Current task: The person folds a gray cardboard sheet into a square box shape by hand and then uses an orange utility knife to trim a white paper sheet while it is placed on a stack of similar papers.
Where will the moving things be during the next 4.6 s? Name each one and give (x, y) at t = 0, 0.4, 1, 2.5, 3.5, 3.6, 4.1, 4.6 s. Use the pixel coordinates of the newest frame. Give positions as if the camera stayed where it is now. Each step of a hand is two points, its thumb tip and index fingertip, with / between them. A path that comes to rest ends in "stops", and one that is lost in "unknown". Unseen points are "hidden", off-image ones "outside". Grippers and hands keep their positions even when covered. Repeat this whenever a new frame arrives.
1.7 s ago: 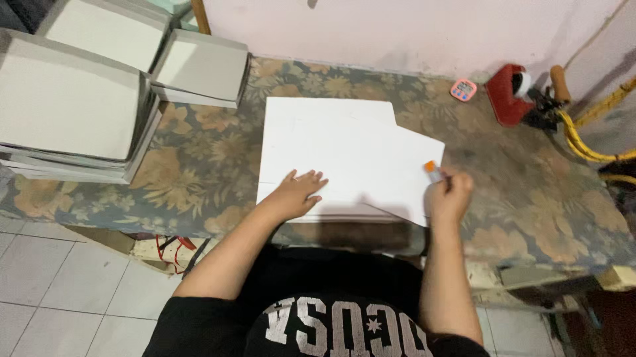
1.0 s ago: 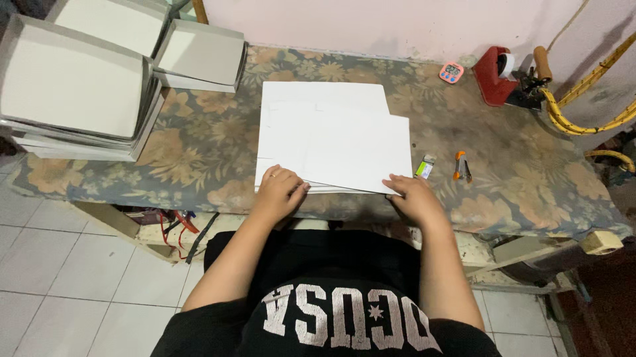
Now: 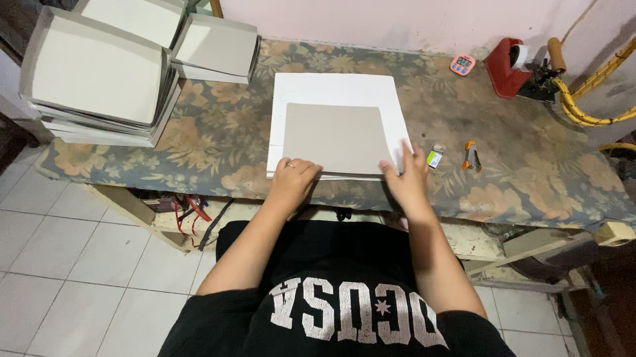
left hand: (315, 174)/(320, 168) (315, 167)/(314, 167) (306, 151)/(303, 152) (337, 195)/(335, 167) (350, 184)/(351, 159) (350, 184)/(348, 159) (330, 181)/(294, 156) (337, 184)/(316, 154)
right hand: (385, 166)/(406, 145) (363, 171)/(363, 169) (364, 157)/(367, 163) (321, 170)/(337, 146) (348, 177)/(354, 156) (347, 176)/(353, 156) (357, 176)/(369, 160) (359, 184)/(364, 164)

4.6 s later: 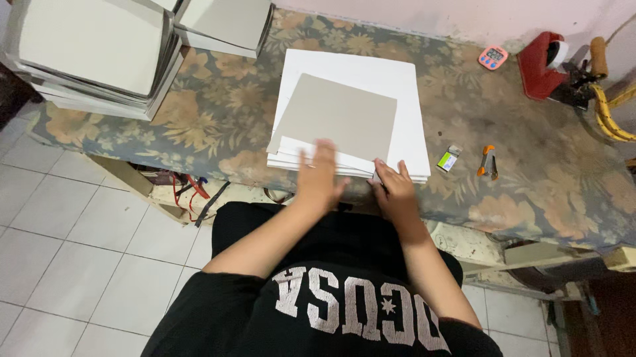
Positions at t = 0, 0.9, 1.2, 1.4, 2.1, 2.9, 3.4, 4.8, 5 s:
gray cardboard sheet with white back: (338, 125) (335, 125) (332, 124) (332, 123) (330, 125) (332, 123) (331, 120) (319, 119) (316, 124)
left hand: (347, 179)/(327, 144) (374, 191)/(375, 162) (374, 195)/(378, 167) (374, 196)/(377, 166) (377, 199)/(376, 168) (286, 164)/(284, 160) (285, 152)/(285, 145) (293, 178)/(294, 167) (306, 172)/(307, 165)
right hand: (371, 181)/(378, 160) (380, 164)/(396, 145) (380, 165)/(399, 150) (391, 168)/(394, 161) (383, 174)/(382, 173) (383, 163)/(386, 161) (346, 160)/(372, 135) (332, 163)/(327, 159) (349, 168)/(343, 163)

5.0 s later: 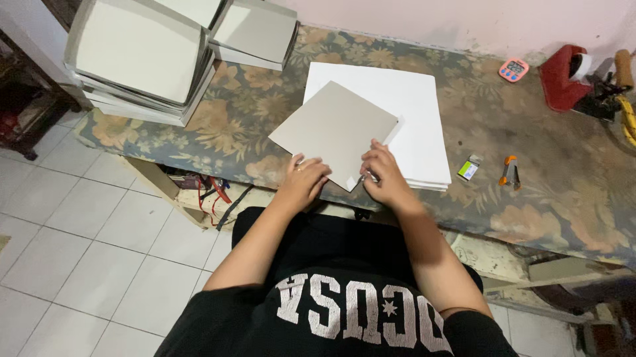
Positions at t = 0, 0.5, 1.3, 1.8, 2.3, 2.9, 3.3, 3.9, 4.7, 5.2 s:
gray cardboard sheet with white back: (337, 133) (344, 130) (362, 127) (363, 124) (360, 122) (360, 124) (361, 124) (357, 123) (352, 125) (339, 124)
left hand: (326, 180)/(328, 172) (342, 179)/(346, 170) (352, 164)/(349, 163) (351, 148)/(348, 153) (343, 145)/(346, 127) (345, 145)/(347, 129) (344, 145)/(347, 128) (321, 157)/(323, 148) (341, 183)/(346, 170) (359, 185)/(366, 174)
right hand: (368, 177)/(363, 172) (373, 190)/(371, 183) (405, 174)/(406, 173) (396, 161)/(399, 165) (400, 156)/(415, 136) (361, 159)/(361, 145) (399, 162)/(399, 148) (391, 165)/(400, 150) (350, 182)/(356, 175) (372, 171)/(386, 177)

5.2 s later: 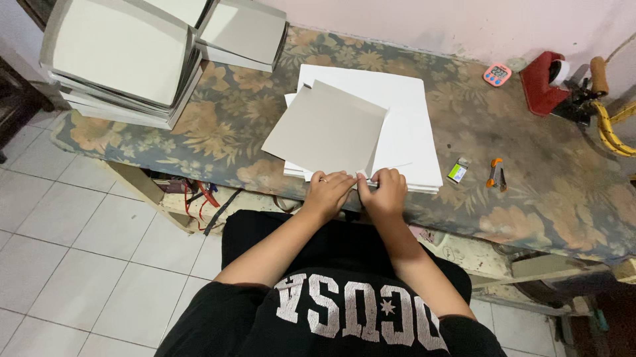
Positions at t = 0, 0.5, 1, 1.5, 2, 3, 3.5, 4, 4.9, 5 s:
gray cardboard sheet with white back: (328, 130) (328, 134) (351, 134) (345, 138) (340, 130) (344, 129) (341, 130) stops
left hand: (348, 190)/(355, 179) (349, 193)/(355, 187) (325, 180)/(322, 160) (326, 178)/(319, 175) (327, 156)/(320, 156) (333, 187)/(331, 163) (343, 186)/(329, 159) (353, 181)/(348, 162) (294, 177)/(292, 166) (294, 171)/(292, 169)
right hand: (361, 176)/(374, 181) (370, 177)/(374, 188) (386, 173)/(405, 159) (375, 189)/(377, 181) (374, 167)/(378, 169) (325, 190)/(333, 163) (377, 168)/(382, 154) (360, 176)/(367, 159) stops

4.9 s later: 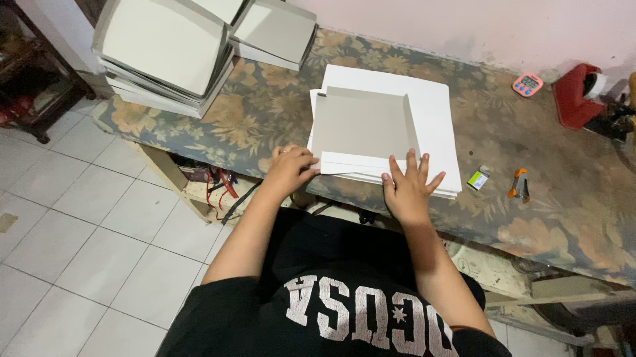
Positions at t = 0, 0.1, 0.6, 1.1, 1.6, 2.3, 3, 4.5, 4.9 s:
gray cardboard sheet with white back: (365, 130) (365, 130) (364, 128) (367, 128) (348, 130) (363, 136) (374, 133) stops
left hand: (318, 172)/(317, 162) (318, 167)/(316, 165) (319, 154)/(310, 146) (320, 158)/(320, 137) (339, 191)/(336, 172) (357, 185)/(359, 174) (347, 162)/(337, 163) (336, 158)/(334, 159) (362, 182)/(376, 165)
right hand: (384, 175)/(390, 159) (385, 175)/(390, 158) (385, 175)/(390, 159) (367, 170)/(379, 149) (364, 180)/(361, 168) (394, 193)/(393, 185) (409, 178)/(415, 180) (408, 170)/(410, 172) (410, 167)/(412, 170)

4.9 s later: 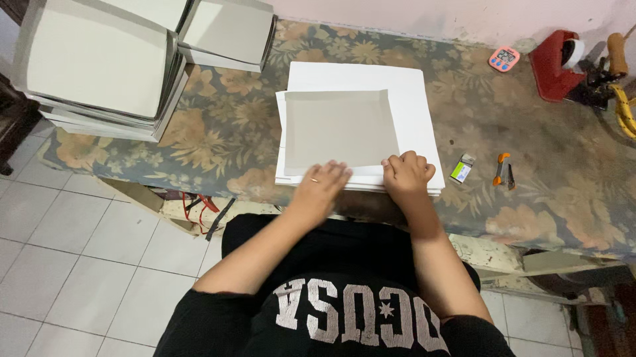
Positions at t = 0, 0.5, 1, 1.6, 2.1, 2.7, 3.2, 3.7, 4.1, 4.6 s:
left hand: (335, 189)/(348, 170) (354, 201)/(351, 165) (343, 201)/(346, 174) (356, 201)/(350, 168) (343, 203)/(338, 173) (345, 203)/(342, 172) (353, 208)/(340, 175) (370, 208)/(361, 169) (361, 204)/(347, 168) (304, 194)/(284, 165)
right hand: (385, 165)/(388, 166) (385, 161)/(389, 158) (344, 173)/(352, 149) (390, 175)/(392, 156) (369, 184)/(376, 161) (342, 191)/(344, 171) (372, 179)/(366, 174) (386, 183)/(392, 166) stops

